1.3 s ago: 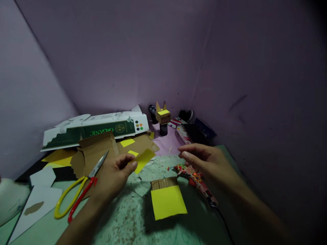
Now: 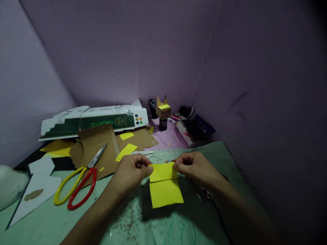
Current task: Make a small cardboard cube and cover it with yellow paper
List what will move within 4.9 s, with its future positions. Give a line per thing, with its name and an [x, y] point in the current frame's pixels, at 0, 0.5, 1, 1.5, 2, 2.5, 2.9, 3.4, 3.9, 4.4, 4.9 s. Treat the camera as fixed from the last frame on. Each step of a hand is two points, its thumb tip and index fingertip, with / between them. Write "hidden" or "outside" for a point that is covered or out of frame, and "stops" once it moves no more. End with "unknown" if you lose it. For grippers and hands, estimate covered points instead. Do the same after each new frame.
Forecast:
small cardboard cube with yellow paper: [166, 190] [166, 190] [166, 190] [166, 190] [166, 190] [157, 185] [155, 183] [154, 182] [153, 176] [160, 181] [151, 187]
yellow paper rectangle: [163, 171] [163, 172] [163, 173] [163, 173] [163, 173] [157, 169] [155, 167] [154, 167] [151, 162] [160, 169] [149, 175]
left hand: [155, 168]/[153, 168] [154, 170]/[152, 168] [155, 171]/[152, 168] [142, 172]/[138, 169] [159, 222]/[151, 168] [159, 199]/[155, 174] [162, 197]/[158, 174] [163, 198]/[158, 174] [158, 192]/[144, 165] [141, 192]/[142, 158] [132, 177]/[139, 164]
right hand: [176, 168]/[178, 171] [176, 168]/[178, 172] [175, 169]/[178, 172] [193, 174]/[183, 165] [185, 221]/[188, 168] [147, 233]/[152, 174] [142, 218]/[146, 174] [143, 217]/[145, 173] [174, 173]/[174, 155] [163, 175]/[162, 156] [169, 180]/[165, 158]

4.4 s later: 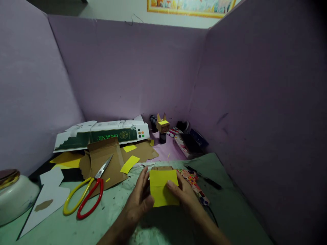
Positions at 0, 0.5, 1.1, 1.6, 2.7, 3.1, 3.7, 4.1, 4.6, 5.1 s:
small cardboard cube with yellow paper: [163, 187] [156, 194] [166, 192] [168, 192] [158, 188] [165, 191] [146, 185] [164, 192] [161, 202] [164, 224]
yellow paper rectangle: [163, 178] [154, 183] [168, 183] [171, 182] [153, 183] hidden hidden hidden hidden [170, 211]
yellow paper rectangle: [130, 164] [130, 164] [130, 164] hidden [137, 144] stops
left hand: [150, 192]/[147, 168] [141, 183]/[144, 174] [150, 186]/[151, 172] unknown
right hand: [167, 180]/[165, 165] [171, 186]/[167, 167] [170, 182]/[165, 172] [171, 183]/[167, 172] [163, 194]/[166, 172] [173, 173]/[152, 174] [152, 222]/[168, 167] [153, 221]/[162, 170] [157, 227]/[162, 181] [177, 195]/[155, 190]

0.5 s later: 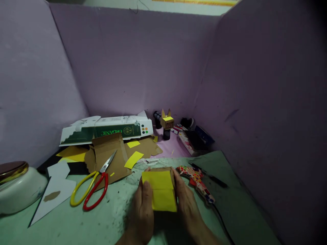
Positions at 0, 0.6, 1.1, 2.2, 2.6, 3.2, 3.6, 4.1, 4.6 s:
small cardboard cube with yellow paper: [160, 190] [170, 189] [172, 188] [162, 184] [170, 188] [151, 181] [169, 189] [165, 199] [170, 221]
yellow paper rectangle: [157, 180] [172, 180] [175, 179] [156, 179] hidden hidden hidden hidden [175, 208]
yellow paper rectangle: [134, 160] [134, 160] hidden [141, 141] stops
left hand: [146, 179]/[148, 170] [155, 182]/[155, 169] unknown
right hand: [176, 183]/[171, 164] [175, 179]/[169, 169] [176, 180]/[171, 169] [168, 191]/[170, 168] [178, 171]/[157, 171] [157, 218]/[172, 164] [158, 217]/[167, 167] [162, 223]/[167, 177] [183, 192]/[159, 186]

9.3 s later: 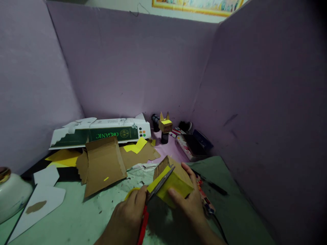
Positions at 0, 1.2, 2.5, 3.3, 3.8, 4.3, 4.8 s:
small cardboard cube with yellow paper: [173, 180] [158, 209] [178, 177] [175, 179] [176, 178] [173, 182] [170, 185]
scissors with red and yellow handles: [147, 200] [132, 193] [145, 196] hidden hidden hidden hidden
yellow paper rectangle: [176, 180] [160, 203] [179, 173] [178, 176] [176, 175] [175, 181] [174, 187]
thin yellow paper offcut strip: [157, 180] [134, 240] stops
left hand: [139, 204]/[149, 186] [153, 210]/[144, 180] [137, 206]/[147, 178] unknown
right hand: [170, 187]/[181, 165] [159, 219]/[156, 173] [176, 184]/[183, 159] [173, 186]/[181, 164] [176, 183]/[180, 163] unknown

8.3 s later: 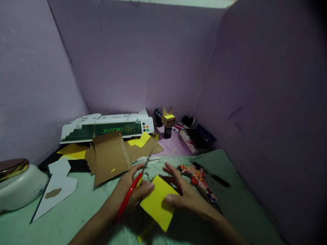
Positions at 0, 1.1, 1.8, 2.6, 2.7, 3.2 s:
small cardboard cube with yellow paper: [160, 201] [178, 173] [177, 174] [176, 175] [176, 174] [167, 184]
scissors with red and yellow handles: [136, 183] [142, 183] [153, 190] [151, 189] [150, 189] [103, 168]
yellow paper rectangle: [163, 193] [184, 170] [183, 173] [183, 175] [182, 174] [171, 174]
left hand: [154, 184]/[148, 166] [147, 180]/[148, 172] [146, 196]/[154, 176] [146, 198]/[154, 180] [147, 193]/[154, 180] [108, 166]/[107, 167]
right hand: [167, 202]/[163, 164] [181, 171]/[177, 154] unknown

